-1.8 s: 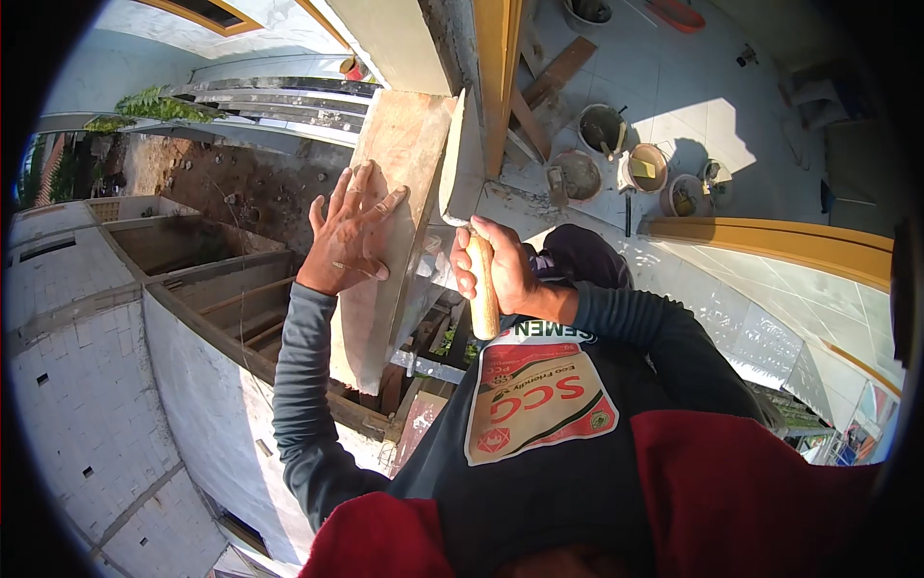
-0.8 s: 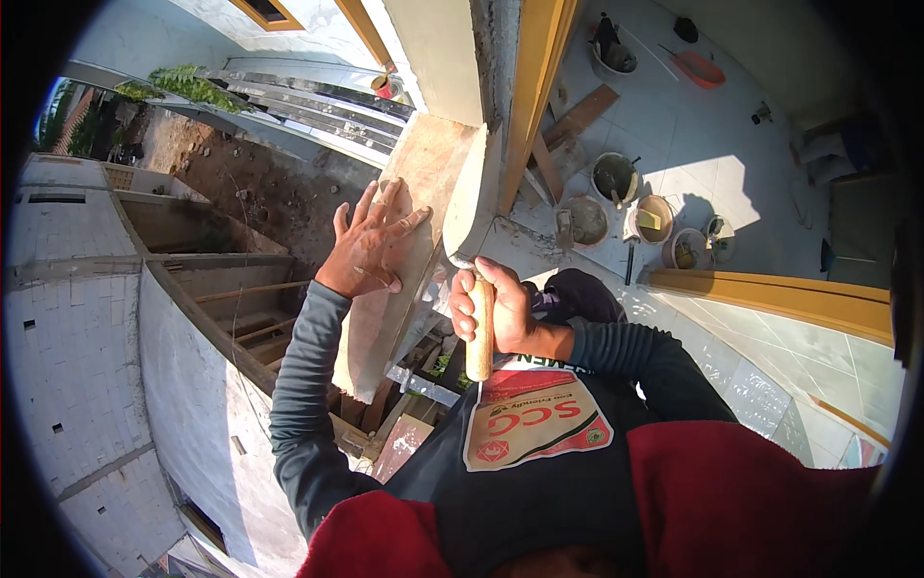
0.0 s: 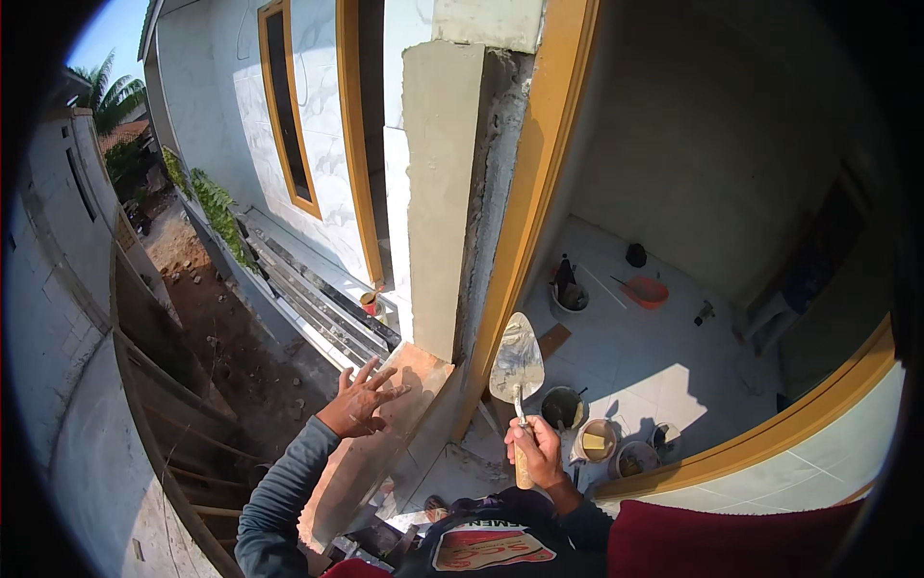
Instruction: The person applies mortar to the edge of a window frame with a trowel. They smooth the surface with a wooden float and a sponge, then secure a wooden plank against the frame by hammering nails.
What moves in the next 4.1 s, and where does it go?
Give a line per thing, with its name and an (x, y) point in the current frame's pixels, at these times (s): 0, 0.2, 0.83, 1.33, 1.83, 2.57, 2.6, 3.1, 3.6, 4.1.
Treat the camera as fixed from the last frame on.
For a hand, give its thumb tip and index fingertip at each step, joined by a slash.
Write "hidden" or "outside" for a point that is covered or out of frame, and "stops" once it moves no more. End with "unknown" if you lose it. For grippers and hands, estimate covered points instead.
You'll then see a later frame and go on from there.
metal trowel with wooden handle: (517, 376) (528, 359) (478, 220) (533, 167) (500, 125) (497, 282) (499, 273) (492, 146) (494, 293) (514, 89)
left hand: (381, 433)/(406, 391) (388, 432)/(413, 391) (395, 444)/(423, 400) (406, 430)/(425, 402) (409, 427)/(427, 402) (408, 421)/(427, 403) (407, 421)/(427, 404) (407, 434)/(426, 401) (407, 441)/(427, 402) (402, 441)/(422, 400)
right hand: (517, 431)/(512, 424) (530, 425)/(527, 412) (499, 318)/(499, 293) (555, 266)/(554, 242) (543, 216)/(553, 208) (535, 348)/(542, 340) (533, 346)/(543, 335) (563, 181)/(555, 196) (523, 357)/(532, 347) (582, 151)/(580, 161)

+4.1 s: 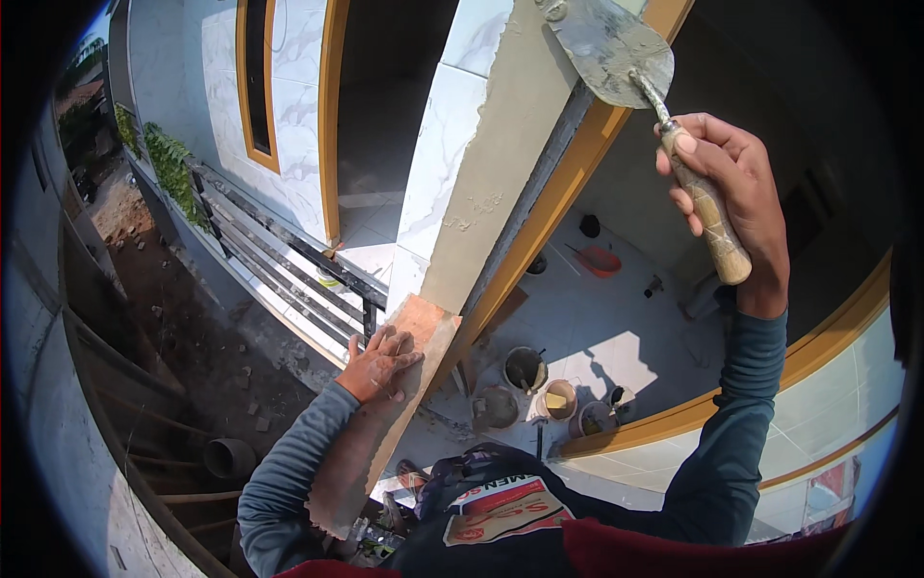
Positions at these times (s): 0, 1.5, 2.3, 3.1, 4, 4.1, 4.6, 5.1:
metal trowel with wooden handle: (630, 68) (491, 300) (595, 354) (572, 450) (572, 445) (573, 444) (602, 422) (585, 355)
yellow sponge float: (556, 400) (556, 400) (556, 400) (556, 400) (554, 423) (555, 423) (577, 384) (591, 312)
left hand: (401, 400)/(421, 355) (380, 405)/(412, 355) (519, 415)/(514, 394) (535, 412)/(540, 401) (550, 424)/(543, 425) (549, 423)/(544, 424) (572, 396)/(572, 387) (551, 342)/(534, 316)
right hand: (683, 135)/(665, 139) (501, 353)/(507, 337) (594, 390)/(595, 384) (570, 454)/(569, 460) (573, 448)/(571, 452) (574, 448)/(572, 452) (601, 434)/(599, 436) (582, 386)/(579, 385)

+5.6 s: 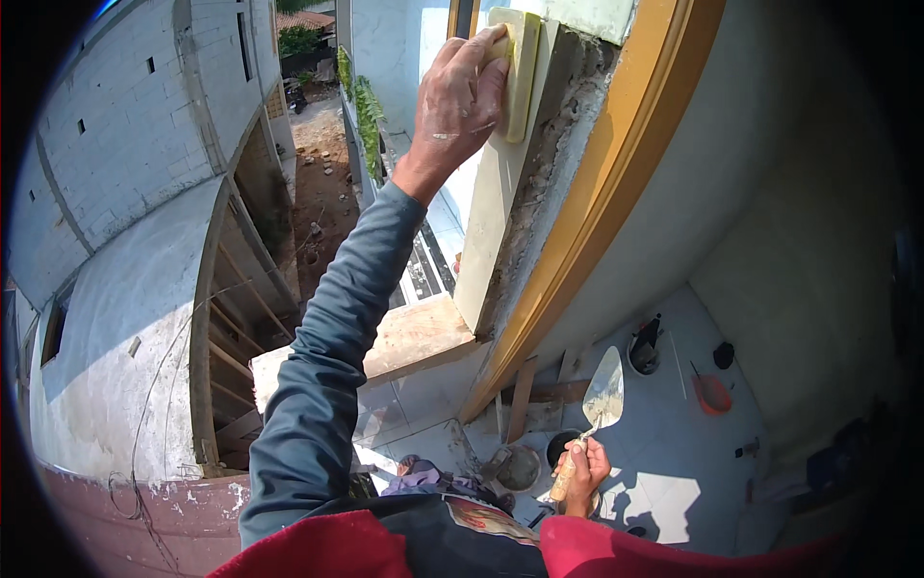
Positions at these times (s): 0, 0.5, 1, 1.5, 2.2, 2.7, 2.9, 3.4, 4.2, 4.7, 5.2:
yellow sponge float: (513, 74) (530, 64) (508, 91) (473, 288) (475, 238) (499, 142) (475, 215) (466, 295) (486, 227) (474, 274) (535, 150)
left hand: (505, 67)/(504, 32) (516, 57)/(518, 27) (498, 94)/(500, 56) (466, 291)/(465, 262) (468, 238)/(464, 210) (483, 132)/(481, 98) (470, 212)/(466, 183) (454, 290)/(448, 276) (473, 218)/(465, 194) (458, 263)/(454, 253) (507, 103)/(497, 86)

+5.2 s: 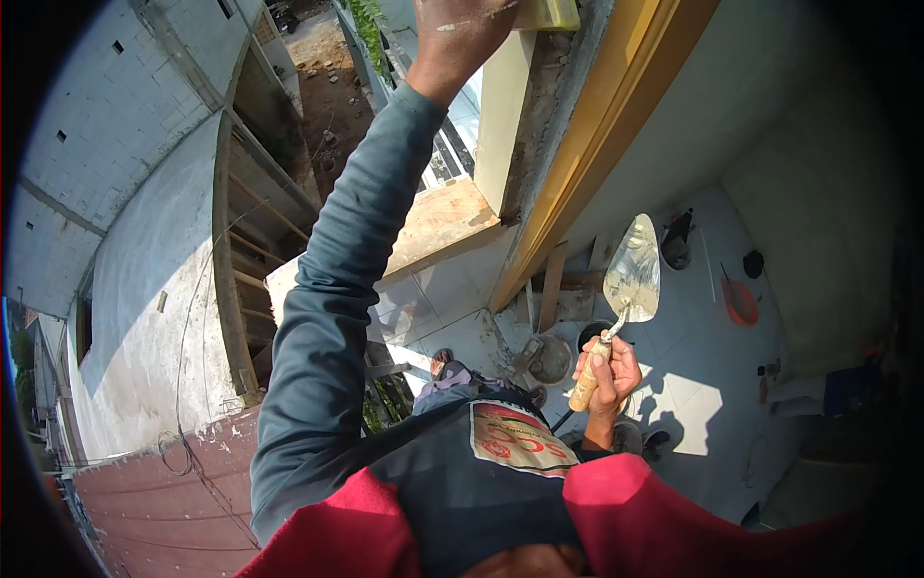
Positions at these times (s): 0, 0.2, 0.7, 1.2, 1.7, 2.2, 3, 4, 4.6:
metal trowel with wooden handle: (632, 290) (631, 296) (618, 283) (554, 207) (549, 142) (640, 153) (686, 237) (659, 250) (663, 241)
yellow sponge float: (549, 13) (498, 124) (512, 74) (461, 203) (500, 188) (526, 169) (481, 204) (497, 129) outside
left hand: outside (487, 118)/(474, 99) (500, 67)/(487, 46) (442, 202)/(443, 180) (482, 183)/(481, 168) (505, 167)/(500, 155) (465, 197)/(460, 184) (474, 118)/(470, 111) outside
right hand: (599, 354)/(605, 330) (600, 358)/(604, 338) (588, 352)/(595, 329) (536, 293)/(550, 267) (523, 224)/(544, 207) (582, 272)/(609, 240) (615, 337)/(642, 304) (607, 337)/(627, 311) (612, 331)/(629, 305)

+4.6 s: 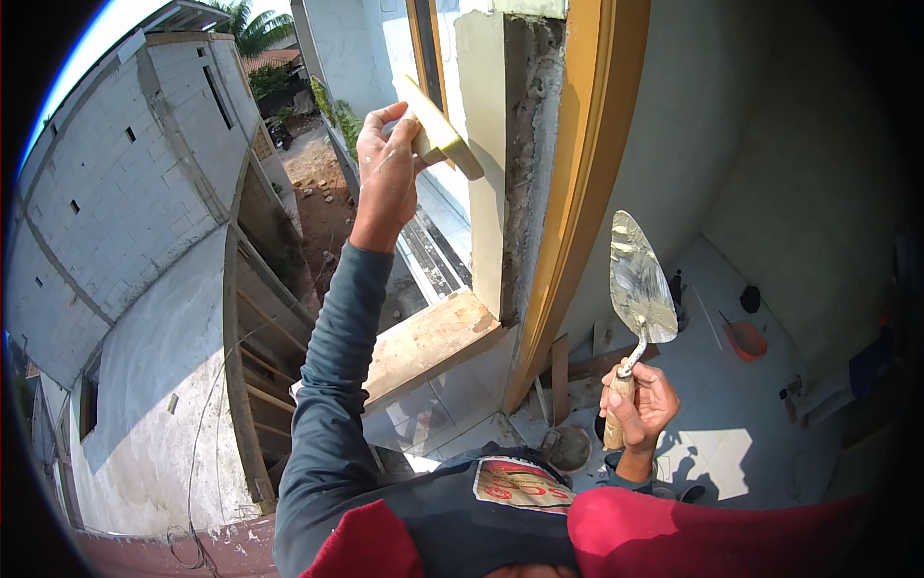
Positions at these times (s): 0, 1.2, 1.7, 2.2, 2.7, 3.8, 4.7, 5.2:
metal trowel with wooden handle: (642, 303) (645, 316) (514, 349) (503, 357) (495, 350) (482, 354) (556, 364) (572, 338)
yellow sponge float: (442, 129) (446, 294) (423, 341) (424, 351) (416, 349) (419, 342) (472, 330) (478, 347)
left hand: (412, 113)/(413, 104) (433, 294)/(431, 282) (410, 336)/(409, 325) (409, 344)/(409, 335) (402, 342)/(402, 332) (398, 341)/(417, 326) (434, 330)/(457, 306) (442, 334)/(467, 304)
right hand: (616, 392)/(626, 366) (622, 402)/(633, 375) (531, 408)/(538, 393) (526, 407)/(532, 393) (516, 401)/(522, 383) (510, 411)/(513, 388) (606, 400)/(611, 394) (595, 409)/(591, 379)

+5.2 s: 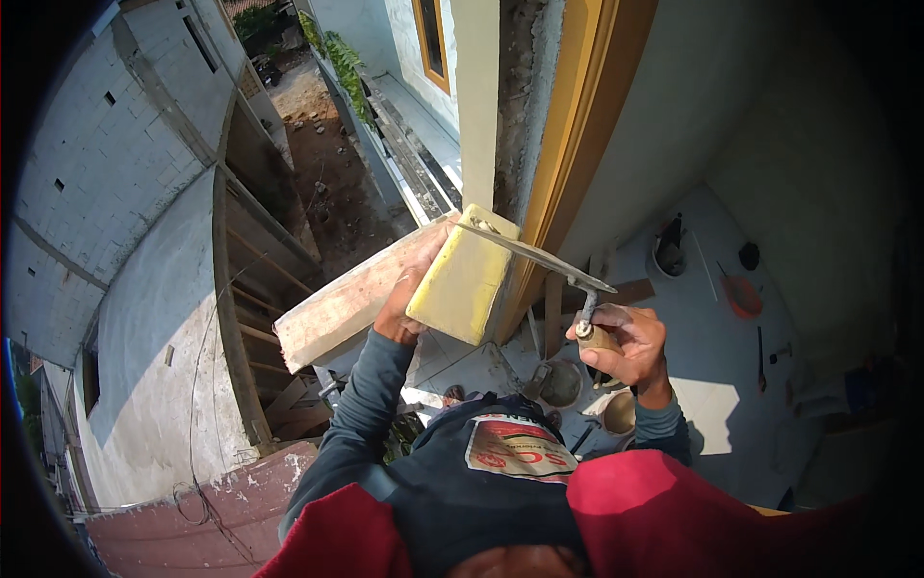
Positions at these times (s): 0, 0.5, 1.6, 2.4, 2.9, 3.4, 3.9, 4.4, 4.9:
metal trowel with wooden handle: (566, 270) (498, 306) (528, 278) (582, 231) (583, 264) (555, 294) (525, 309) (510, 296) (483, 278)
yellow sponge float: (463, 275) (427, 259) (396, 221) (433, 285) (362, 296) (352, 296) (359, 297) (359, 299) (369, 308)
left hand: (423, 260)/(453, 228) (380, 253)/(413, 239) (375, 232)/(393, 209) (400, 268)/(423, 230) (350, 288)/(348, 267) (341, 284)/(340, 274) (348, 286)/(352, 274) (349, 287)/(353, 278) (358, 294)/(361, 285)
right hand: (587, 351)/(585, 318) (581, 342)/(544, 354) (559, 335)/(568, 319) (621, 284)/(636, 273) (599, 317)/(616, 311) (559, 351)/(572, 343) (521, 359)/(529, 350) (505, 344)/(521, 333) (464, 323)/(495, 313)

